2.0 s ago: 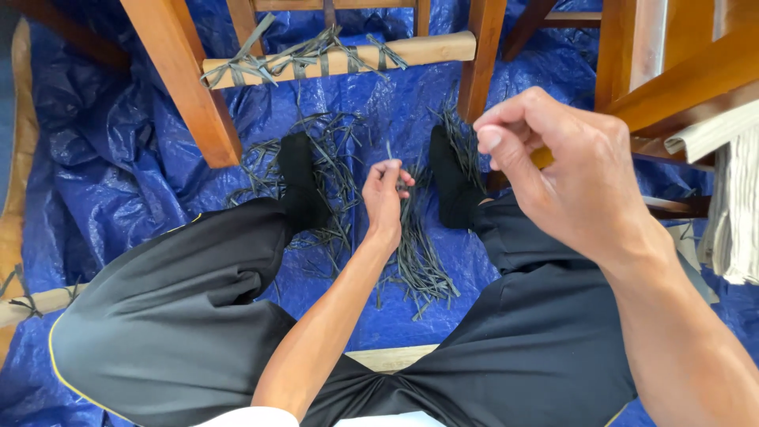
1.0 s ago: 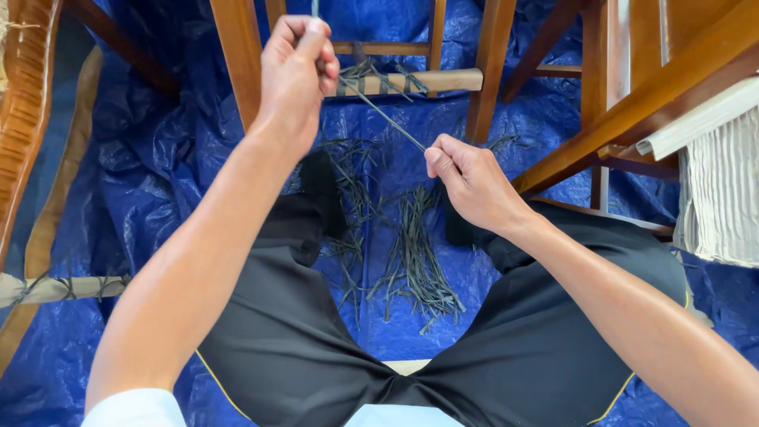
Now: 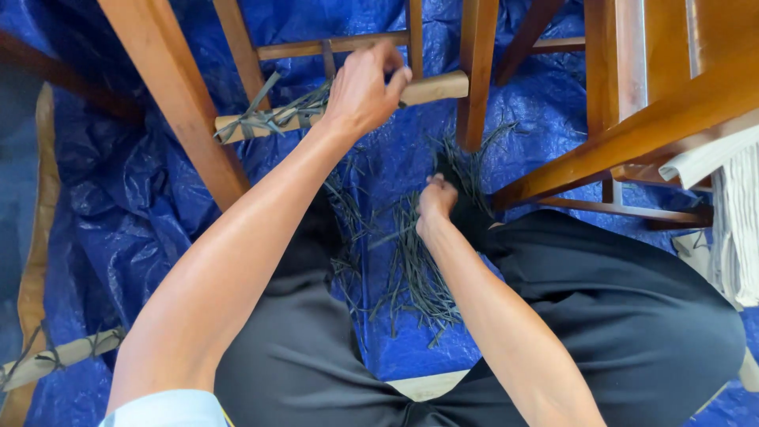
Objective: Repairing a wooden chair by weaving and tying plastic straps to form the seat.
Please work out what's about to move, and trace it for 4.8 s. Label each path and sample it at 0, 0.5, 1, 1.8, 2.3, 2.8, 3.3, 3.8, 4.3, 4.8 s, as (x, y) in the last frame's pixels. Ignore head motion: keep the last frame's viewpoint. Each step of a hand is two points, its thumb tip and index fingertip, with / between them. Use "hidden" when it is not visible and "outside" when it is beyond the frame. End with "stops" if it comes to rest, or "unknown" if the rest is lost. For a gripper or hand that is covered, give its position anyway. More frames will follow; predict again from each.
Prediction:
gray plastic strap: (415, 219) (393, 161) (396, 154) (394, 108) (400, 98) (405, 79) (400, 56) (395, 95) (397, 102) (401, 110)
left hand: (406, 76)/(394, 71) (390, 104)/(386, 85) (406, 81)/(387, 88) (399, 69)/(396, 46) (404, 70)/(403, 41) (400, 81)/(400, 60) (395, 82)/(399, 74) (384, 81)/(395, 67) (387, 78)/(393, 61) (399, 68)/(397, 25)
right hand: (440, 167)/(426, 175) (406, 108)/(402, 108) (412, 95)/(402, 103) (402, 112)/(392, 114) (413, 93)/(405, 109) (418, 31)/(411, 53) (397, 20)/(392, 40) (474, 79)/(453, 82) (393, 117)/(387, 116) (417, 128)/(411, 137)

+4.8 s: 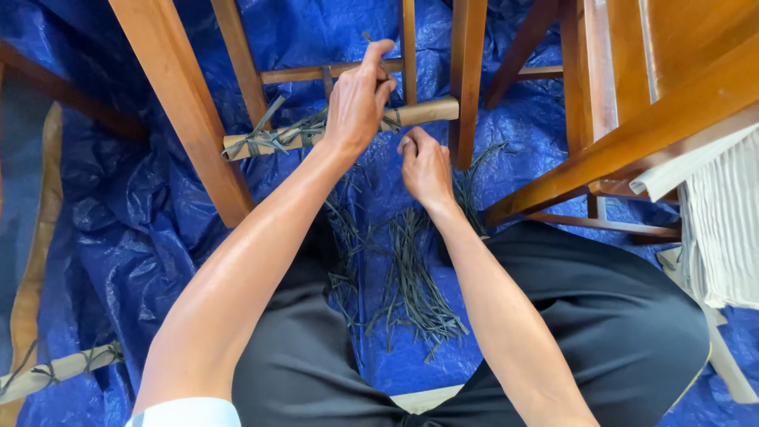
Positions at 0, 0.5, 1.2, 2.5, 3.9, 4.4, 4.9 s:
gray plastic strap: (394, 120) (391, 118) (392, 105) (382, 100) (385, 109) (388, 105) (393, 107)
left hand: (391, 80)/(388, 40) (389, 78)/(387, 44) (394, 94)/(394, 87) (381, 72)/(371, 70) (382, 114)/(374, 88) (380, 105)/(379, 104) (382, 143)/(382, 138)
right hand: (410, 137)/(404, 146) (414, 141)/(410, 150) (404, 76)/(397, 85) (384, 107)/(382, 111) (390, 108)/(389, 104) (393, 101)/(388, 91) (395, 80)/(396, 75)

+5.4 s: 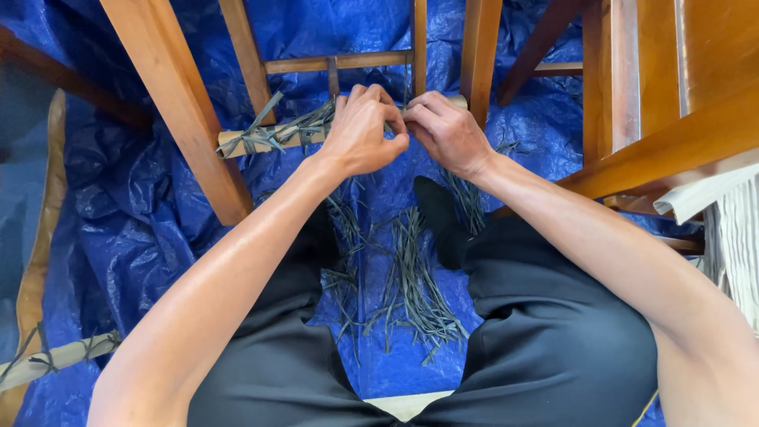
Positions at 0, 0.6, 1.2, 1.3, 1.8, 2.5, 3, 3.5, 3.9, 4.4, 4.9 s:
left hand: (403, 134)/(396, 134) (406, 104)/(405, 101) (409, 106)/(405, 104) (409, 104)/(405, 104) (410, 104)/(402, 101) (404, 99)/(402, 95) (402, 108)/(399, 100) (399, 105)/(394, 101) (394, 105)/(387, 98) (393, 106)/(388, 96) (389, 222)/(386, 213)
right hand: (412, 129)/(408, 117) (413, 127)/(413, 121) (418, 108)/(425, 102) (420, 103)/(428, 100) (420, 97)/(427, 96) (415, 104)/(412, 104) (414, 101)/(407, 107) (414, 101)/(411, 104) (422, 108)/(422, 108) (429, 106)/(435, 102) (433, 177)/(445, 169)

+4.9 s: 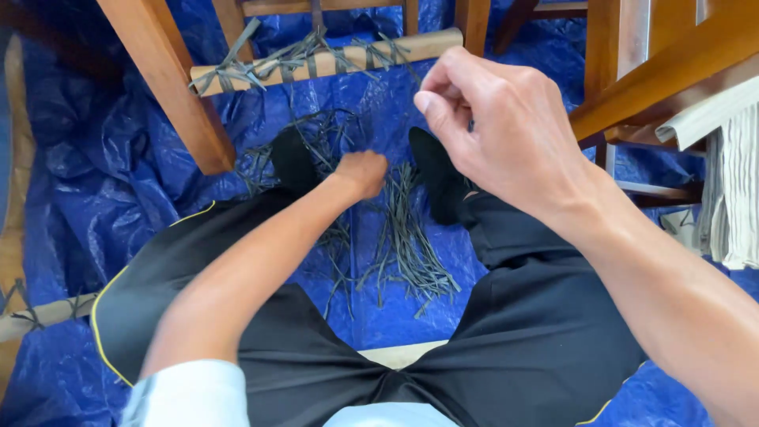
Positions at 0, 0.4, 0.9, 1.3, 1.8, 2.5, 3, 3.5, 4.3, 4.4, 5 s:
gray plastic strap: hidden hidden (391, 192) (455, 90) (459, 92) (413, 66) (411, 96) (417, 71) (419, 1) outside (418, 45)
left hand: (381, 179)/(378, 170) (410, 186)/(405, 181) (392, 188)/(392, 182) (449, 120)/(456, 114) (416, 10)/outside (396, 60)/(418, 25) (425, 19)/(412, 27) (425, 19)/(419, 17) (408, 35)/(418, 22) (403, 29)/(414, 15) (412, 12)/outside
right hand: (421, 101)/(434, 93) (450, 92)/(461, 93) (461, 79)/(472, 79) (480, 36)/(473, 45) (457, 79)/(446, 99) (428, 56)/(419, 58) (434, 42)/(420, 55) (429, 45)/(420, 63) outside outside (408, 54)/(407, 40)

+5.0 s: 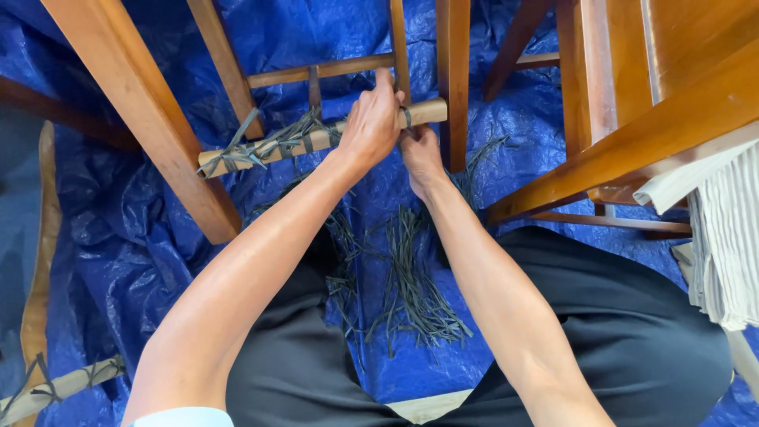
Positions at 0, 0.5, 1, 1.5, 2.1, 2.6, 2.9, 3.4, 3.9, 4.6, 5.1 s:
gray plastic strap: (407, 117) (407, 116) (397, 122) (407, 107) (401, 105) (395, 100) (401, 109) stops
left hand: (398, 93)/(388, 83) (395, 78)/(391, 74) (389, 59)/(382, 62) (397, 97)/(405, 95) (403, 99)/(399, 90) (387, 70)/(380, 69) (389, 87)/(387, 83) (395, 109)/(391, 78) (397, 105)/(398, 93) (397, 108)/(391, 102) (393, 151)/(392, 151)
right hand: (398, 124)/(397, 110) (405, 136)/(398, 140) (425, 144)/(417, 150) (418, 77)/(422, 90) (408, 105)/(399, 103) (406, 105)/(392, 105) (399, 94)/(396, 106) (404, 92)/(406, 102) (408, 102)/(408, 95) (410, 101)/(408, 93) (404, 83)/(409, 81)

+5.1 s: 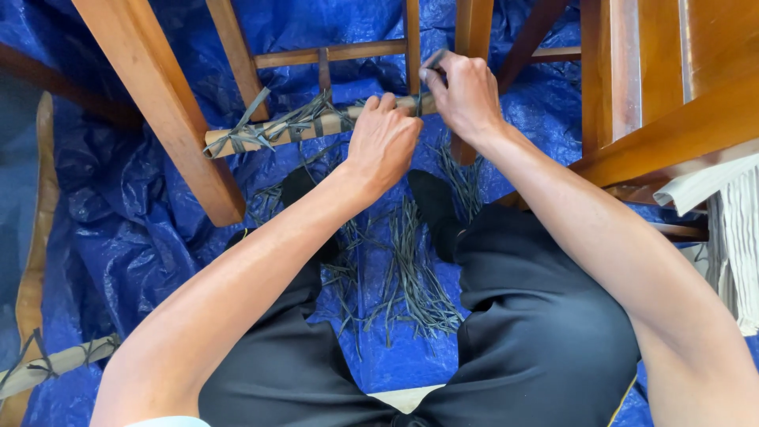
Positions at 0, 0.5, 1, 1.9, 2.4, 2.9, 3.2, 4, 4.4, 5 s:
gray plastic strap: (420, 100) (416, 97) (418, 94) (414, 105) (416, 103) (416, 101) (415, 102) (414, 105) (414, 106) (450, 149)
left hand: (408, 141)/(407, 141) (408, 143)/(409, 142) (418, 92)/(410, 87) (408, 102)/(409, 70) (407, 97)/(399, 74) (413, 95)/(412, 89) (398, 85)/(395, 80) (390, 85)/(390, 73) (391, 84)/(390, 74) (414, 221)/(413, 215)
right hand: (423, 71)/(428, 70) (416, 83)/(422, 82) (417, 83)/(419, 86) (419, 93)/(422, 96) (421, 99)/(424, 85) (421, 96)/(429, 88) (423, 103)/(431, 98) (427, 122)/(441, 116) (427, 126)/(438, 119) (473, 222)/(488, 210)

